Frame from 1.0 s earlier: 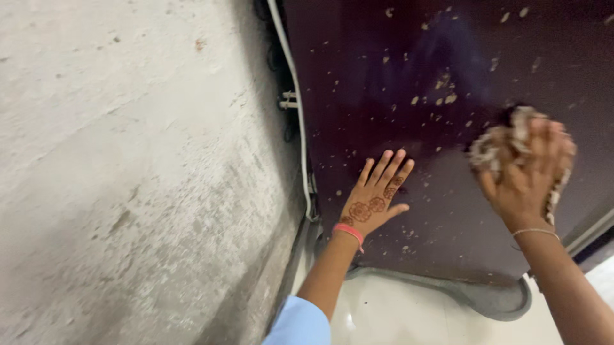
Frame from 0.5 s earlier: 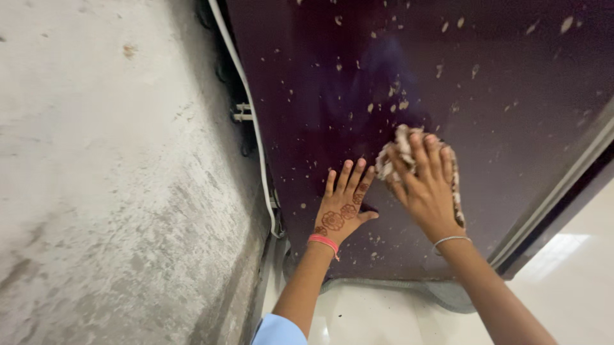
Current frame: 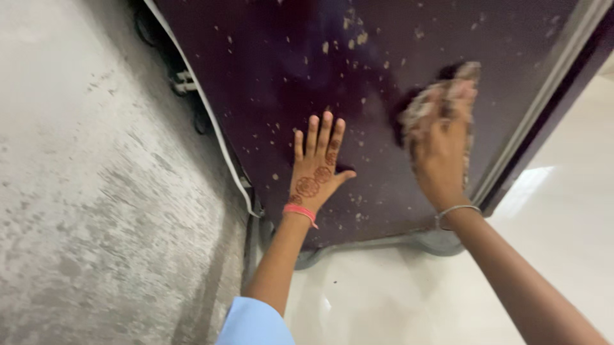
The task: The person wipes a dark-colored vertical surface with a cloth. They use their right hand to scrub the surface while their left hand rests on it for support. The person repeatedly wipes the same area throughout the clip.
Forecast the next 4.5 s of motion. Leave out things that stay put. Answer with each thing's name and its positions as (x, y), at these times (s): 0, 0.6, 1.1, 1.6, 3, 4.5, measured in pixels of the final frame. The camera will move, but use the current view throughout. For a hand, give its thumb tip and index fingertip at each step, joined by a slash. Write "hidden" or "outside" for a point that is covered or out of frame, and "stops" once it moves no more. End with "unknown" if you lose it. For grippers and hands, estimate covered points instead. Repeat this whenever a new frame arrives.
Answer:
brown and white striped cloth: (441, 110) (479, 130) (422, 131) (321, 184) (491, 171) (436, 137)
left hand: (357, 174)/(338, 120) (359, 176)/(336, 120) (331, 210)/(305, 166) (310, 246)/(278, 218) (368, 220)/(394, 190) (355, 191)/(372, 140)
right hand: (415, 124)/(439, 87) (447, 129)/(490, 102) (393, 145)/(394, 109) (298, 203)/(291, 193) (486, 168)/(501, 162) (403, 159)/(424, 125)

